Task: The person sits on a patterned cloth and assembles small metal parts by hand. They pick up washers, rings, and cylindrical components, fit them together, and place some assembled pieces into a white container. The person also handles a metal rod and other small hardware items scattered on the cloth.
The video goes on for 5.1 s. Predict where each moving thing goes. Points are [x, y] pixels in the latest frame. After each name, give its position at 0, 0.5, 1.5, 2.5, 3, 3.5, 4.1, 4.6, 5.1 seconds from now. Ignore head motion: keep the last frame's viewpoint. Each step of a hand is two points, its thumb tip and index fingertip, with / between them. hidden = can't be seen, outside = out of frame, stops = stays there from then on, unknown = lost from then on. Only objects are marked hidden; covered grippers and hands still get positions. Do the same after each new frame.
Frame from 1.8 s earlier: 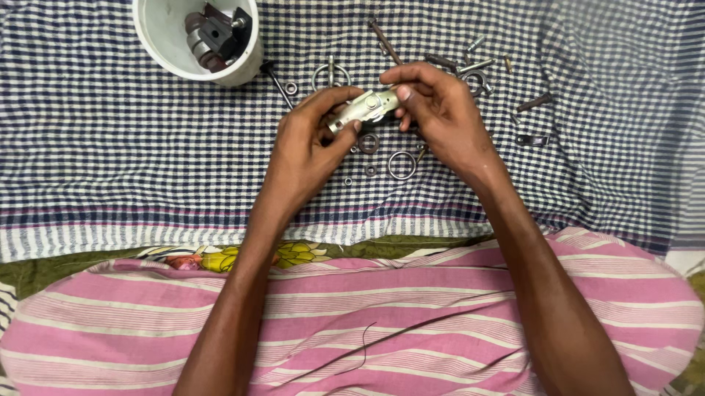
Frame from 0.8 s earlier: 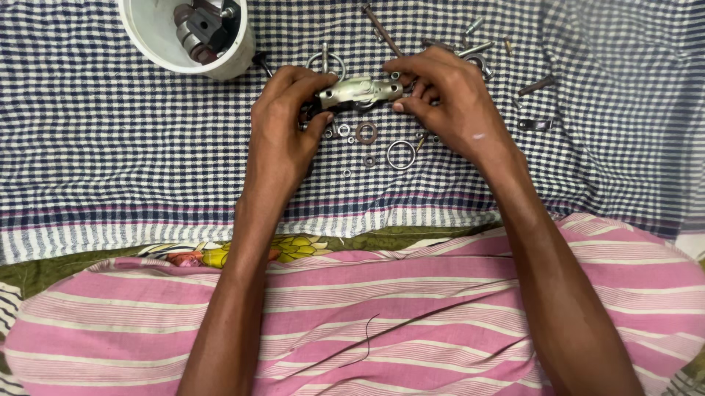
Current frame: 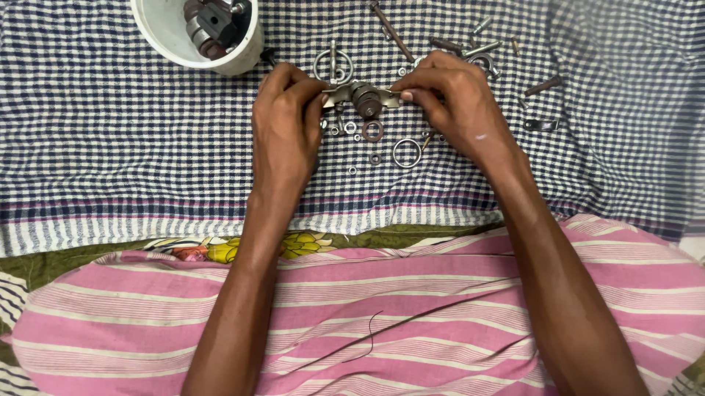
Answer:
metal bracket with roller: [363, 98] [368, 102] [375, 89] [361, 87] [366, 84] [351, 93] [278, 73] [290, 85] [360, 117]
long dark bolt: [270, 59] [270, 59] [270, 59] [270, 59] [270, 59] [270, 59] hidden hidden [423, 109]
left hand: [315, 95]/[323, 86] [323, 101]/[328, 91] [361, 117]/[366, 102] [354, 112]/[355, 109] [341, 107]/[350, 94] [357, 115]/[346, 86] [293, 80]/[287, 54] [315, 116]/[293, 64] [360, 131]/[368, 92]
right hand: [410, 93]/[399, 88] [414, 101]/[404, 94] [395, 119]/[388, 109] [384, 103]/[380, 87] [370, 107]/[381, 71] [368, 113]/[360, 73] [345, 136]/[319, 116] [277, 74]/[280, 52] [456, 85]/[465, 62]

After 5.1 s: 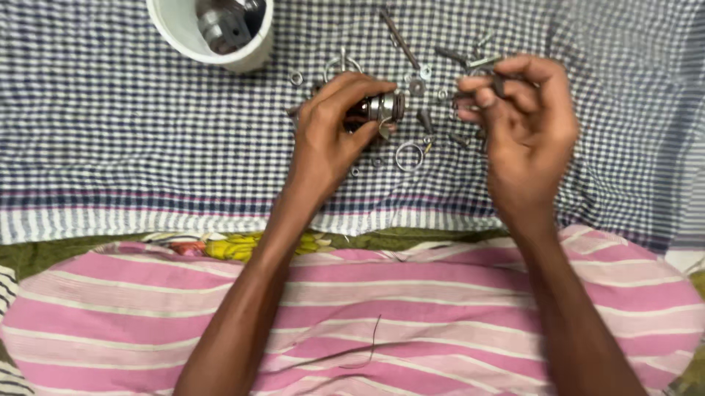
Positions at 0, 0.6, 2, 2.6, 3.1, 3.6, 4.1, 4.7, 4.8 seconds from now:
metal bracket with roller: [381, 110] [393, 112] [390, 110] [392, 109] [379, 100] [386, 99] [388, 103] [381, 102] [369, 87]
long dark bolt: [485, 90] [427, 102] [426, 93] [442, 86] [440, 81] [425, 87] [414, 89] [426, 81] [446, 79]
left hand: [379, 124]/[391, 84] [388, 122]/[399, 88] [386, 122]/[396, 86] [386, 124]/[395, 86] [378, 115]/[381, 76] [380, 115]/[387, 76] [386, 117]/[391, 84] [382, 116]/[385, 76] [386, 103]/[371, 67]
right hand: [486, 79]/[498, 55] [450, 82]/[441, 67] [445, 82]/[447, 73] [451, 80]/[455, 69] [465, 72]/[476, 59] [446, 89]/[455, 79] [436, 95]/[439, 80] [444, 79]/[454, 60] [452, 76]/[458, 46]

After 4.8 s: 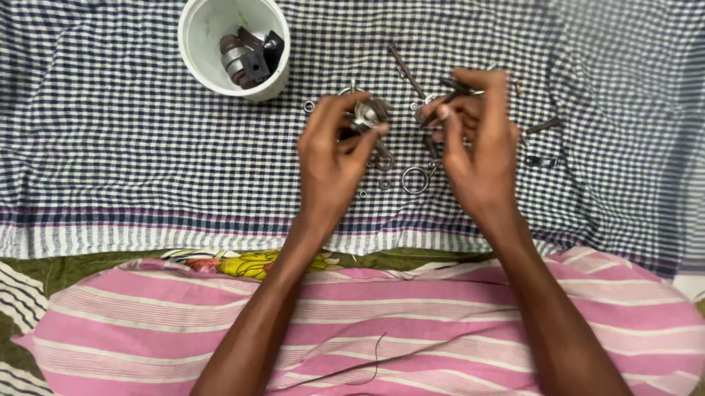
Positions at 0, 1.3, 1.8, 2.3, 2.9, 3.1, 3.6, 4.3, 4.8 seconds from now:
metal bracket with roller: [369, 116] [404, 109] [414, 118] [353, 70] outside outside outside outside outside
long dark bolt: [443, 109] [400, 147] stops
left hand: [385, 130]/[372, 98] [380, 115]/[384, 98] [380, 119]/[395, 129] [312, 92]/[327, 93] [205, 11]/[212, 39] [200, 7]/[212, 40] [193, 11]/outside [169, 17]/[165, 3] [187, 21]/outside
right hand: [448, 106]/[452, 79] [407, 133]/[422, 96] [453, 112]/[444, 130] [463, 102]/[437, 106] [430, 119]/[420, 113] [426, 122]/[416, 115] [421, 132]/[414, 123] [414, 138]/[408, 128] [411, 140]/[407, 130]

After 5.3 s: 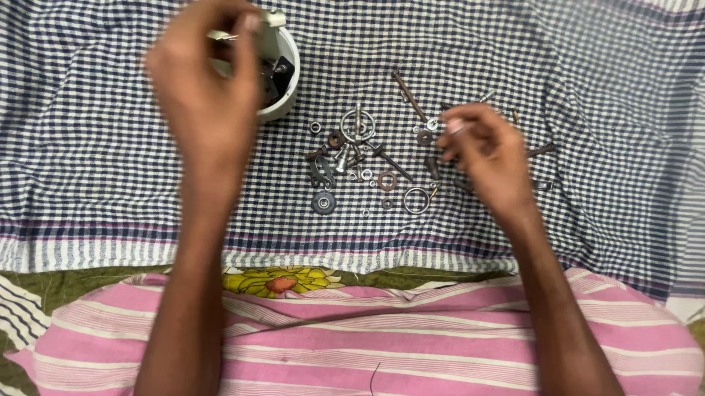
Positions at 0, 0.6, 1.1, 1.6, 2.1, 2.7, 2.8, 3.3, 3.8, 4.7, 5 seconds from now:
silver linchpin with ring: [357, 125] [357, 125] [357, 125] [357, 125] [357, 125] [357, 125] [357, 125] [347, 110] [384, 129] [402, 126] [400, 123]
left hand: [244, 23]/[252, 22] [362, 141]/[369, 126] [361, 166]/[371, 149] [351, 151]/[363, 133] [310, 148]/[317, 125] [339, 125]/[343, 103] [345, 133]/[350, 113] [341, 110]/[339, 108] [370, 112]/[378, 117] [391, 125]/[384, 121] [383, 118]/[383, 115]
right hand: [453, 125]/[445, 121] [489, 108]/[484, 108] [479, 116]/[474, 116] [450, 139]/[447, 132] [423, 144]/[419, 138] [416, 147]/[412, 141] [416, 150]/[410, 144] [415, 149]/[410, 145] [407, 142]/[402, 138] [402, 145]/[392, 141] [396, 166]/[396, 143]

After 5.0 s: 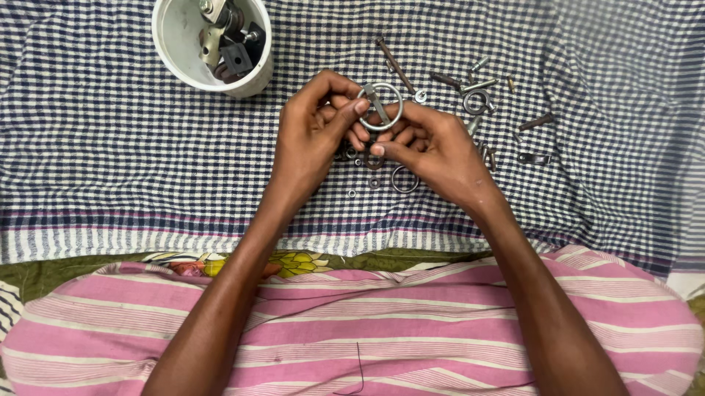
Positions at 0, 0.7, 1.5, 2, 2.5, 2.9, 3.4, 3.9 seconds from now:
silver linchpin with ring: [379, 107] [220, 12] [169, 18] [152, 15] [160, 19] [162, 26] [210, 62] [210, 62]
left hand: [362, 101]/[362, 98] [187, 13]/[191, 14] [118, 14]/[161, 32] [104, 24]/[143, 29] [109, 21]/[147, 39] [117, 26]/[146, 48] [120, 32]/[151, 55] [140, 24]/[168, 51]
right hand: [377, 151]/[377, 128] [383, 140]/[383, 131] [387, 136]/[383, 130] [389, 135]/[385, 129] [395, 132]/[390, 126] [394, 131]/[390, 127] [452, 102]/[446, 102] [495, 109]/[487, 112]

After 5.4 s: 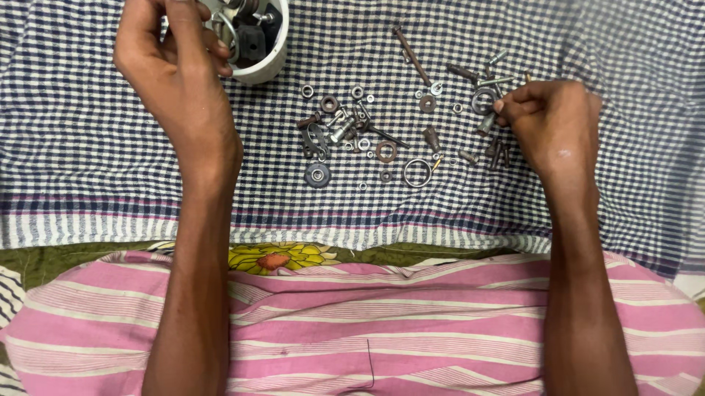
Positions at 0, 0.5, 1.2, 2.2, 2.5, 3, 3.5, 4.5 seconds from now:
steel eye bolt: [485, 108] [480, 111] [446, 102] [414, 105] [394, 61] [283, 36] [210, 20] [194, 18]
left hand: outside/[204, 23] outside/[215, 25] outside/[245, 8] [421, 120]/[412, 120] [381, 69]/[382, 86] [179, 13]/[183, 62] outside/[174, 76] [163, 4]/[174, 61]
right hand: [502, 101]/[503, 105] [488, 109]/[492, 108] [471, 104]/[464, 119] [434, 106]/[422, 120] [426, 107]/[409, 123] [416, 114]/[404, 121] [411, 125]/[401, 124] [417, 117]/[411, 119]

